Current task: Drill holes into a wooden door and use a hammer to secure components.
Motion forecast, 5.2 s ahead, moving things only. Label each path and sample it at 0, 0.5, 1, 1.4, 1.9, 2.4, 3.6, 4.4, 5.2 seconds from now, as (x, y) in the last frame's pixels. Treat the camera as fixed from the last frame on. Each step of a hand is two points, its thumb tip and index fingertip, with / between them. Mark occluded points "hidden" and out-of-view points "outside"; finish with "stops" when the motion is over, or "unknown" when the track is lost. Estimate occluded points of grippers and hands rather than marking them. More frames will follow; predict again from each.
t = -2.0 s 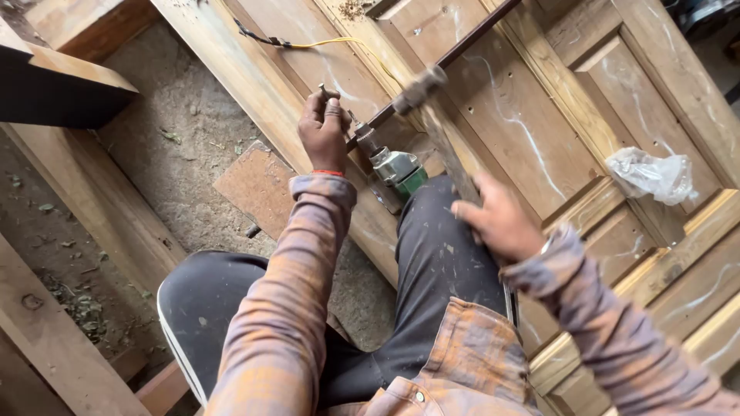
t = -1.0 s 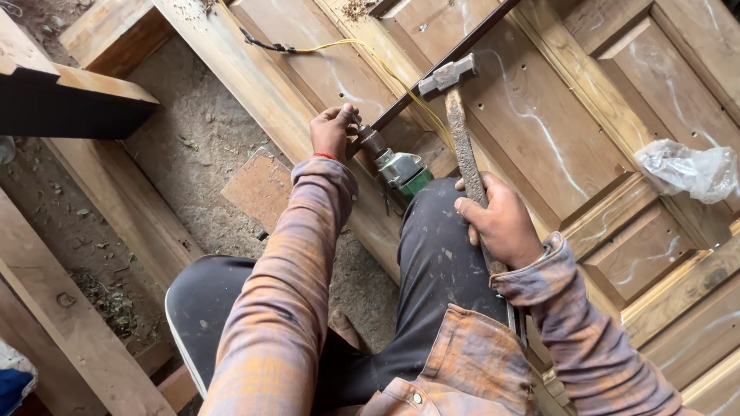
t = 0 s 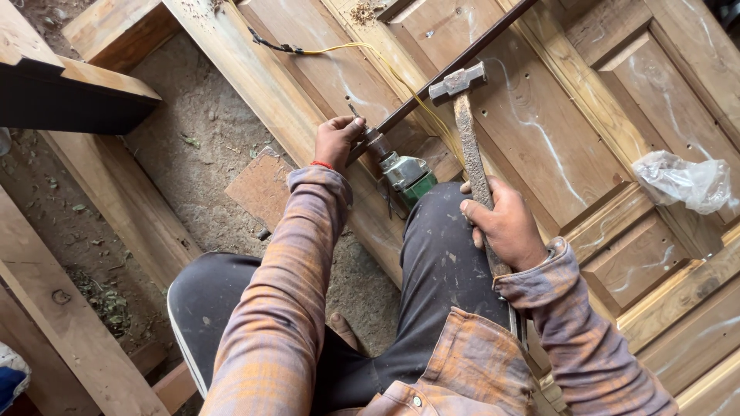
steel hammer with wooden handle: (469, 144) (472, 144) (472, 143) (473, 142) (485, 143) (488, 153) stops
long steel nail: (388, 203) (388, 203) (388, 203) (388, 203) (389, 186) hidden (376, 114) (401, 112) (395, 102)
left hand: (361, 118)/(362, 120) (362, 121)/(365, 122) (366, 121)/(368, 124) (366, 122)/(368, 124) (393, 178)/(388, 173) (386, 196)/(375, 190) (377, 112)/(386, 112) (400, 117)/(407, 118) (394, 108)/(402, 110)
right hand: (463, 206)/(464, 194) (464, 205)/(465, 193) (466, 201)/(465, 190) (466, 200)/(466, 190) (469, 201)/(470, 194) (471, 205)/(470, 198) stops

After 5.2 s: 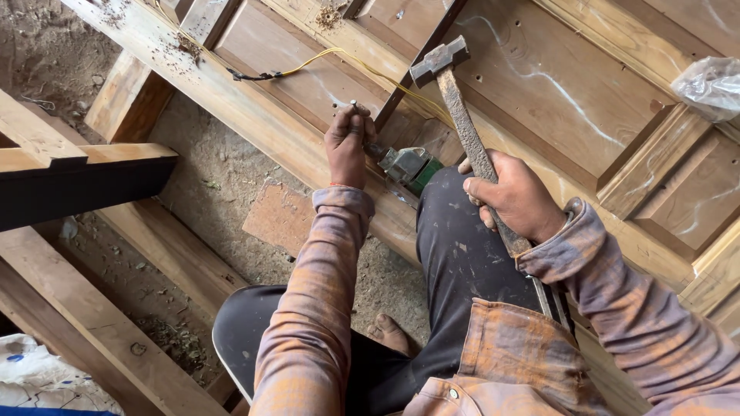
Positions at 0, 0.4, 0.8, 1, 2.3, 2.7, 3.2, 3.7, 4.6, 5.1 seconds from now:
steel hammer with wooden handle: (462, 119) (454, 126) (401, 114) (397, 122) (395, 122) (402, 101) (392, 125) (400, 76) (441, 108) (405, 92)
right hand: (467, 183)/(464, 174) (458, 186)/(458, 175) (432, 181)/(440, 151) (433, 181)/(436, 150) (431, 174)/(440, 152) (431, 169)/(436, 146) (430, 170)/(438, 154) (423, 138)/(432, 129) (442, 169)/(442, 161) (423, 152)/(429, 147)

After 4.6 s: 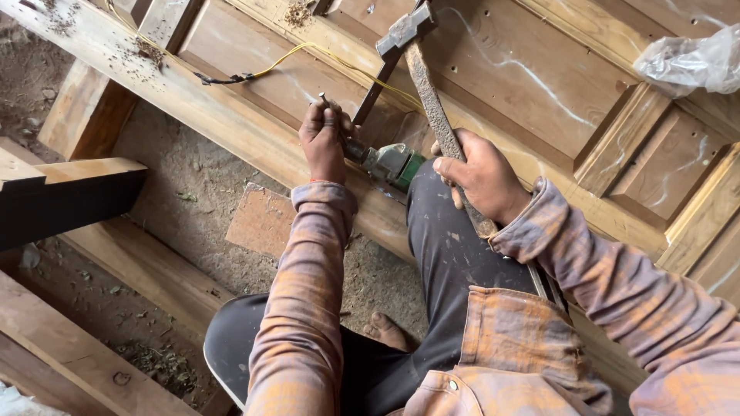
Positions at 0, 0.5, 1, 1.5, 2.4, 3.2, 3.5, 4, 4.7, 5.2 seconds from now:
steel hammer with wooden handle: (430, 99) (394, 86) (366, 88) (366, 69) (436, 97) (524, 139) (525, 140) (526, 130) (533, 134) (466, 91)
long steel nail: (326, 104) (330, 103) (329, 107) (328, 119) (319, 120) hidden hidden (313, 143) (289, 73) (294, 70)
green and silver electric drill: (394, 164) (394, 164) (394, 164) (394, 164) (394, 164) (356, 150) (349, 143) (350, 120) stops
left hand: (330, 107)/(337, 108) (331, 106)/(339, 107) (333, 109)/(339, 113) (332, 121)/(337, 124) (323, 120)/(332, 125) (336, 128)/(318, 135) (338, 128)/(323, 133) (318, 135)/(326, 136) (298, 73)/(309, 82) (301, 68)/(312, 82)
right hand: (437, 162)/(435, 154) (419, 146)/(421, 141) (415, 136)/(428, 122) (411, 122)/(413, 112) (449, 169)/(451, 161) (530, 177)/(536, 165) (534, 185)/(544, 172) (530, 174)/(547, 166) (535, 178)/(543, 177) (478, 136)/(479, 134)

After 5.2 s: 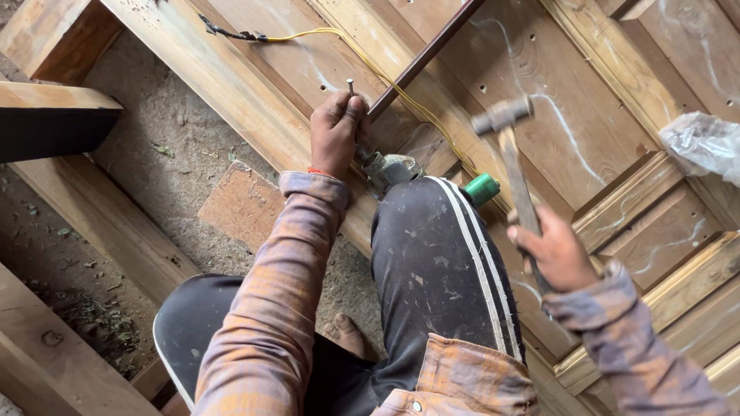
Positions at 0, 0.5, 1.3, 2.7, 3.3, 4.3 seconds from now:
steel hammer with wooden handle: (517, 179) (466, 82) (472, 48) (451, 72) (436, 133) (398, 126)
long steel nail: (351, 95) (352, 95) (353, 104) (345, 123) (331, 116) (337, 120)
left hand: (359, 96)/(365, 113) (358, 96)/(364, 114) (361, 106)/(366, 119) (353, 125)/(356, 136) (335, 115)/(346, 127) (341, 122)/(347, 136)
right hand: (513, 229)/(513, 224) (472, 146)/(472, 131) (458, 103)/(463, 102) (443, 138)/(447, 125) (440, 207)/(443, 192) (430, 188)/(429, 156)

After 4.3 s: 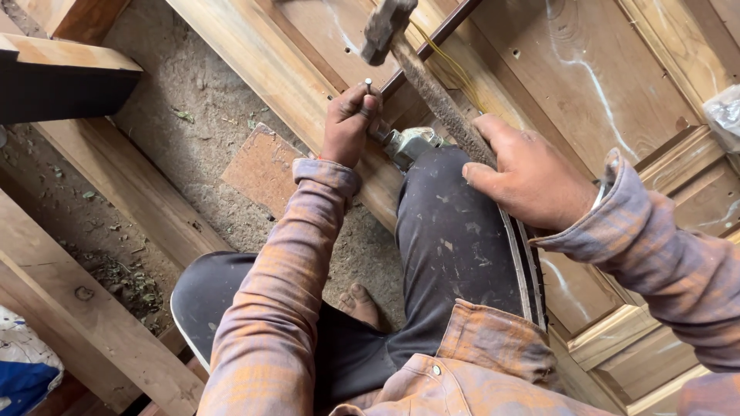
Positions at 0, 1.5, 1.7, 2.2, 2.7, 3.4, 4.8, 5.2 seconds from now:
steel hammer with wooden handle: (439, 102) (468, 136) (499, 118) (507, 133) (513, 141) (514, 108) (546, 100) (476, 107)
long steel nail: (369, 91) (386, 163) (387, 160) (367, 127) (383, 123) (385, 126) (381, 141) (372, 145)
green and silver electric drill: (412, 146) (416, 191) (414, 182) stops
left hand: (373, 93)/(377, 109) (392, 163)/(400, 170) (394, 161)/(401, 165) (373, 136)/(378, 127) (391, 127)/(388, 131) (387, 132)/(385, 135) (381, 148)/(388, 150) (373, 149)/(376, 148)
right hand: (467, 170)/(467, 137) (495, 161)/(487, 153) (503, 171)/(494, 164) (501, 181)/(493, 176) (499, 190)/(496, 182) (513, 181)/(516, 160) (513, 176)/(515, 156) (494, 180)/(499, 165)

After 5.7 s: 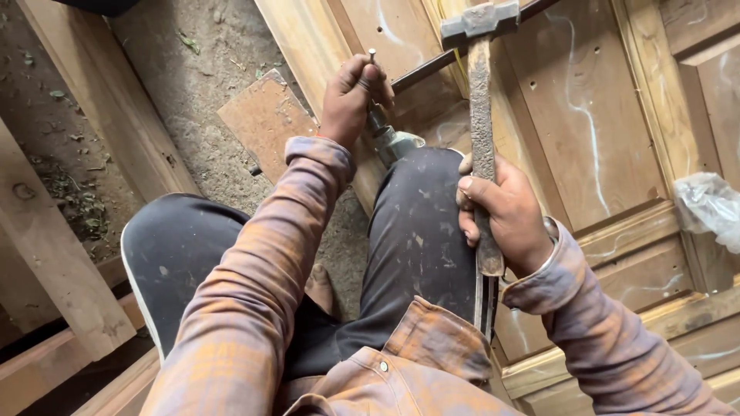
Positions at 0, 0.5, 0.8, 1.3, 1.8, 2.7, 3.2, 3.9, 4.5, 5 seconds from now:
steel hammer with wooden handle: (481, 110) (479, 115) (474, 113) (469, 114) (460, 106) (590, 38) (535, 61) (577, 151) (567, 135) (565, 142)
long steel nail: (371, 64) (370, 59) (371, 59) (371, 61) (376, 65) (380, 80) (375, 81) hidden hidden hidden
green and silver electric drill: (398, 146) (398, 146) (398, 146) (398, 146) (398, 146) (398, 146) (398, 146) (394, 124) stops
left hand: (373, 65)/(380, 77) (370, 60)/(377, 77) (372, 62)/(378, 78) (371, 63)/(378, 79) (376, 68)/(380, 84) (381, 84)/(383, 97) (374, 85)/(378, 91) (382, 99)/(384, 107) (380, 104)/(385, 116) (381, 96)/(384, 103)
right hand: (466, 181)/(464, 171) (466, 182)/(464, 172) (463, 183)/(461, 172) (460, 185)/(456, 175) (457, 177)/(454, 165) (537, 83)/(542, 80) (484, 130)/(492, 121) (555, 185)/(558, 183) (574, 185)/(588, 178) (570, 194)/(590, 183)

